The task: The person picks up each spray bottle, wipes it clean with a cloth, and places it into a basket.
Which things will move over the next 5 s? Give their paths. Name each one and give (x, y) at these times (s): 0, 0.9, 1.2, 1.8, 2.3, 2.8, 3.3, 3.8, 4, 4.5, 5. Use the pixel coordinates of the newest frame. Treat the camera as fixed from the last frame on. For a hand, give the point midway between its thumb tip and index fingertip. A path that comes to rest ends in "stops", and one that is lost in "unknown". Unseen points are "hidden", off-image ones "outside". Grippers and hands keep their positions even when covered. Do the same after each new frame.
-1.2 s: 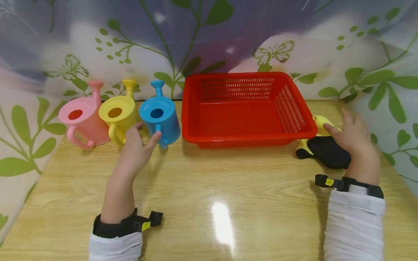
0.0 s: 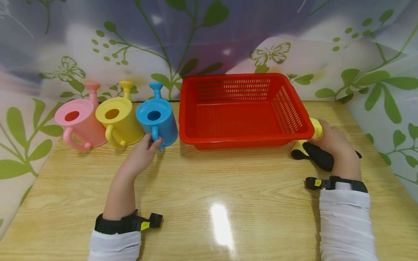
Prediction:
blue watering can: (157, 122) (153, 124) (148, 122) (145, 110) (165, 113) (202, 123) (220, 130) (222, 136) (224, 139) (224, 142) (219, 135)
yellow and black cloth: (316, 145) (320, 142) (324, 139) (343, 118) (351, 105) (312, 108) (265, 133) (241, 142) (236, 145) (240, 143) (235, 149)
left hand: (163, 139) (151, 130) (145, 125) (133, 115) (137, 114) (170, 117) (189, 122) (204, 127) (208, 127) (211, 128) (204, 126)
right hand: (306, 129) (321, 126) (327, 122) (349, 101) (360, 88) (325, 91) (279, 117) (247, 133) (238, 134) (236, 130) (232, 139)

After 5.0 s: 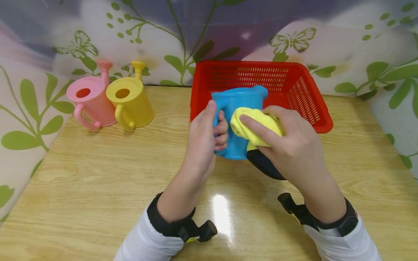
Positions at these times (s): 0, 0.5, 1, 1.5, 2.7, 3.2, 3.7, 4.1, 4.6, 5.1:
blue watering can: (235, 122) (232, 117) (232, 116) (228, 113) (231, 119) (230, 114) (228, 112) stops
yellow and black cloth: (256, 135) (248, 147) (247, 160) (246, 144) (247, 114) (243, 133) (244, 149) (246, 158) (247, 152) (250, 131)
left hand: (219, 112) (210, 108) (208, 107) (206, 106) (210, 108) (207, 108) (203, 107) (200, 106) stops
right hand: (247, 127) (240, 146) (240, 159) (238, 143) (237, 110) (236, 134) (239, 153) (240, 160) (240, 153) (240, 129)

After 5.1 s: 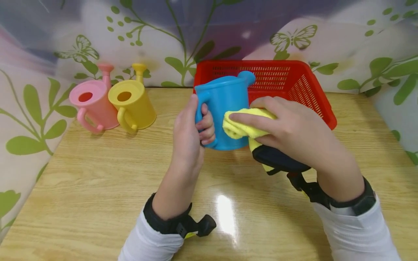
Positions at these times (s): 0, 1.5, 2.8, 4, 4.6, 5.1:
blue watering can: (227, 113) (231, 104) (230, 102) (230, 100) (225, 95) (227, 97)
yellow and black cloth: (251, 132) (258, 119) (264, 114) (263, 97) (269, 129) (270, 117)
left hand: (201, 107) (199, 94) (198, 92) (196, 94) (189, 92) (192, 93)
right hand: (242, 130) (249, 117) (253, 112) (252, 96) (260, 128) (259, 113)

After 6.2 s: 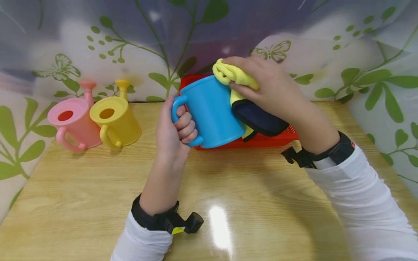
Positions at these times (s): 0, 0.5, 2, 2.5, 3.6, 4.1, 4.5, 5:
blue watering can: (213, 112) (207, 108) (211, 109) (216, 112) (204, 105) (209, 108) (214, 111) (219, 114)
yellow and black cloth: (243, 91) (245, 105) (252, 108) (250, 96) (264, 132) (263, 128) (257, 113) (256, 97)
left hand: (177, 107) (172, 107) (176, 109) (179, 110) (168, 108) (172, 108) (177, 110) (182, 111)
right hand: (227, 78) (229, 97) (237, 95) (235, 78) (245, 119) (246, 116) (239, 97) (236, 79)

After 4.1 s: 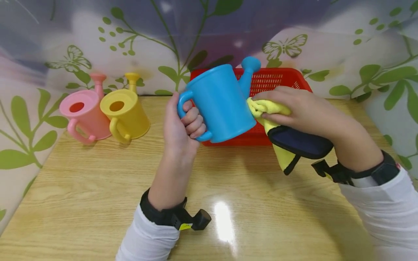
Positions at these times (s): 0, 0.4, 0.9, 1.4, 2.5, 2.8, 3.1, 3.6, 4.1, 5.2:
blue watering can: (221, 104) (226, 107) (231, 110) (222, 105) (222, 105) (224, 106) (227, 108) (224, 105) (217, 101) (217, 94)
yellow and black cloth: (276, 126) (270, 110) (270, 93) (269, 113) (270, 121) (267, 107) (271, 99) (268, 109) (269, 126) (307, 112)
left hand: (183, 103) (188, 105) (193, 106) (186, 104) (185, 104) (188, 104) (190, 105) (186, 105) (177, 103) (219, 124)
right hand: (258, 113) (252, 93) (250, 74) (250, 95) (252, 102) (251, 88) (259, 76) (251, 90) (251, 108) (308, 88)

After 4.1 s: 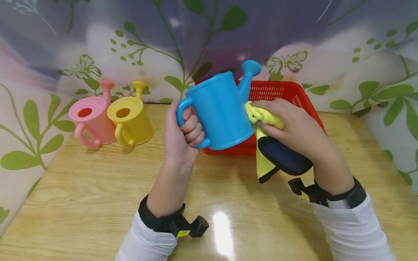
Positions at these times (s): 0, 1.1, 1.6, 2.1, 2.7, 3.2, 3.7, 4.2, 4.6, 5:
blue watering can: (220, 111) (220, 105) (227, 107) (218, 96) (218, 102) (219, 106) (218, 105) (210, 106) (212, 112) (214, 113)
yellow and black cloth: (269, 136) (307, 124) (310, 123) (308, 124) (299, 108) (260, 110) (249, 112) (223, 102) (205, 90) (211, 96)
left hand: (182, 111) (221, 133) (229, 137) (226, 127) (225, 130) (227, 132) (226, 131) (232, 135) stops
right hand: (253, 118) (307, 101) (311, 99) (308, 100) (284, 92) (256, 104) (247, 112) (225, 103) (206, 95) (214, 101)

